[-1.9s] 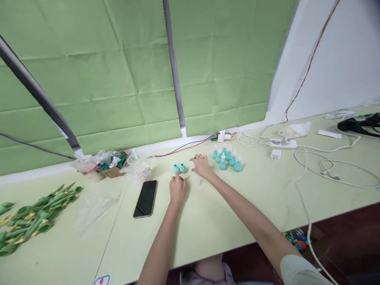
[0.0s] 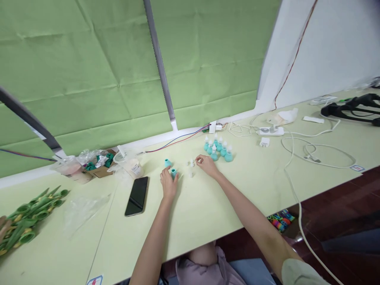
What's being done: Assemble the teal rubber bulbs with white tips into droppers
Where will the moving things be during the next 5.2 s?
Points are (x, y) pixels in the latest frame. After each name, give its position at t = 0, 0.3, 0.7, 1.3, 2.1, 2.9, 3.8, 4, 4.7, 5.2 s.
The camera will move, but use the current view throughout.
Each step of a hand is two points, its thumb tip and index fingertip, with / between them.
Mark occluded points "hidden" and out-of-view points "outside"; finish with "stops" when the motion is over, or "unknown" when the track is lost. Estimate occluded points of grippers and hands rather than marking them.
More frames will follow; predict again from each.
white dropper tip: (191, 164) (190, 164) (186, 163) (178, 174) (180, 175) (187, 178) (183, 176) (183, 176) (187, 177) (183, 173)
left hand: (176, 174)/(171, 167) (173, 172)/(170, 166) (178, 173)/(173, 166) (181, 174)/(178, 173) (183, 177)/(178, 174) (187, 181)/(188, 173) (183, 176)/(182, 168) (183, 176)/(182, 169) (185, 180)/(187, 173) (182, 175)/(182, 169)
right hand: (197, 162)/(195, 161) (195, 165)/(190, 162) (189, 163)/(187, 162) (184, 168)/(185, 167) (182, 175)/(181, 174) (189, 180)/(187, 177) (186, 175)/(184, 174) (185, 175)/(184, 173) (186, 177)/(186, 175) (184, 172)/(183, 170)

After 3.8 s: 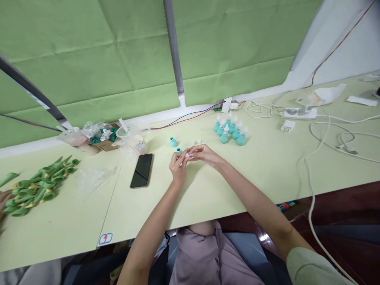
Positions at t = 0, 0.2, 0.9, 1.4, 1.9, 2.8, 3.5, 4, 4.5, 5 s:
white dropper tip: (188, 156) (187, 156) (192, 158) (188, 153) (185, 152) (182, 151) (185, 152) (186, 151) (180, 150) (180, 150)
clear dropper cap: (196, 155) (196, 155) (196, 155) (196, 155) (196, 155) (196, 155) (194, 150) (190, 148) (196, 151) (199, 149)
left hand: (188, 157)/(187, 148) (187, 157)/(187, 149) (189, 161)/(193, 154) (187, 156)/(187, 149) (188, 158)/(190, 152) (183, 153)/(183, 149) (186, 155)/(187, 150) (185, 155)/(184, 148) (182, 152)/(181, 147) (182, 152)/(181, 147)
right hand: (191, 155)/(189, 154) (190, 155)/(189, 153) (191, 158)/(191, 155) (189, 152)/(188, 150) (192, 153)/(185, 151) (196, 152)/(194, 150) (193, 155)/(191, 152) (187, 151)/(184, 148) (196, 146)/(195, 143) (200, 150)/(198, 147)

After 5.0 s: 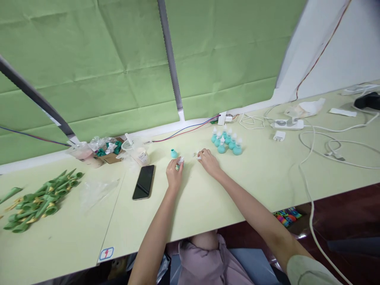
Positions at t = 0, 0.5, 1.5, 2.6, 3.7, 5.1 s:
teal rubber bulb: (178, 167) (178, 167) (178, 167) (178, 167) (180, 164) (190, 166)
white dropper tip: (181, 161) (186, 161) (187, 161) (194, 167) (189, 159) (193, 168)
clear dropper cap: (198, 159) (189, 158) (190, 159) (196, 167) (191, 158) hidden
left hand: (182, 162)/(182, 158) (186, 164)/(186, 159) (186, 164)/(187, 159) (192, 172)/(194, 168) (186, 164)/(185, 164) (193, 171)/(187, 171)
right hand: (200, 160)/(198, 157) (191, 157)/(190, 156) (192, 158)/(192, 158) (196, 167)/(197, 167) (193, 158)/(189, 156) (193, 168)/(194, 172)

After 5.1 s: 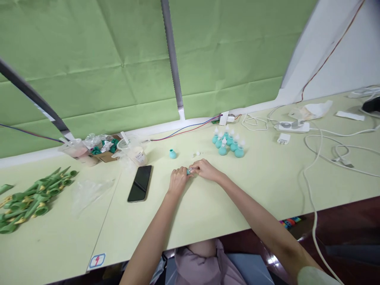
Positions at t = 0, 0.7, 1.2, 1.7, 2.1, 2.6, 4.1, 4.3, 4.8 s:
teal rubber bulb: (189, 172) (183, 166) (197, 162) (226, 158) (228, 153) (228, 157) stops
white dropper tip: (192, 170) (188, 160) (198, 154) (226, 151) (226, 145) (230, 149) stops
white dropper tip: (198, 153) (198, 153) (198, 153) (198, 153) (198, 153) (198, 153) (199, 160) stops
clear dropper cap: hidden (190, 158) (198, 151) (226, 148) (226, 142) (230, 146) stops
left hand: (192, 173)/(186, 173) (175, 164)/(173, 155) (167, 160)/(166, 156) (171, 160)/(171, 157) (173, 161)/(173, 158) (175, 162)/(175, 159) (182, 164)/(182, 161) stops
right hand: (192, 170)/(193, 175) (181, 172)/(178, 165) (195, 160)/(196, 159) (224, 162)/(225, 155) (227, 156)/(228, 149) (231, 157)/(233, 149) (199, 162)/(198, 161) (199, 158)/(200, 154) (204, 152)/(204, 153)

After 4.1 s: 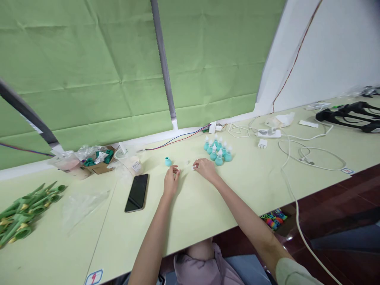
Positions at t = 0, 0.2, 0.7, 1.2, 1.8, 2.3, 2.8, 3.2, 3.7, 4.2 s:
white dropper tip: (194, 166) (193, 167) (193, 167) (193, 167) (193, 167) (193, 167) (183, 170) (180, 169) (183, 174) (184, 173)
left hand: (179, 170)/(178, 167) (179, 171)/(179, 167) (178, 171)/(178, 167) (178, 171)/(178, 167) (179, 171)/(179, 168) (180, 172)/(181, 170) (183, 172)/(184, 168) (181, 171)/(182, 166) (186, 175)/(185, 174) (185, 176)/(184, 171)
right hand: (195, 167)/(193, 167) (194, 164)/(195, 160) (198, 159)/(198, 160) (198, 159)/(195, 158) (196, 159)/(194, 158) (195, 169)/(193, 169) (187, 169)/(182, 168) (188, 167)/(185, 166) (186, 172)/(183, 171) (187, 172)/(186, 173)

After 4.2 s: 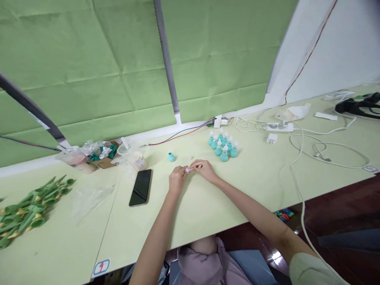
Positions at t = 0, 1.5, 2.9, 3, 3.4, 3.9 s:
white dropper tip: (187, 169) (190, 171) (192, 177) (191, 177) (192, 166) (195, 171)
left hand: (188, 171)/(187, 167) (188, 173)/(189, 169) (190, 177)/(191, 168) (190, 177)/(189, 167) (186, 170)/(178, 159) (170, 163)/(165, 159)
right hand: (190, 168)/(189, 169) (192, 172)/(192, 171) (188, 173)/(188, 175) (191, 170)/(190, 171) (194, 162)/(193, 161) (202, 157)/(199, 151)

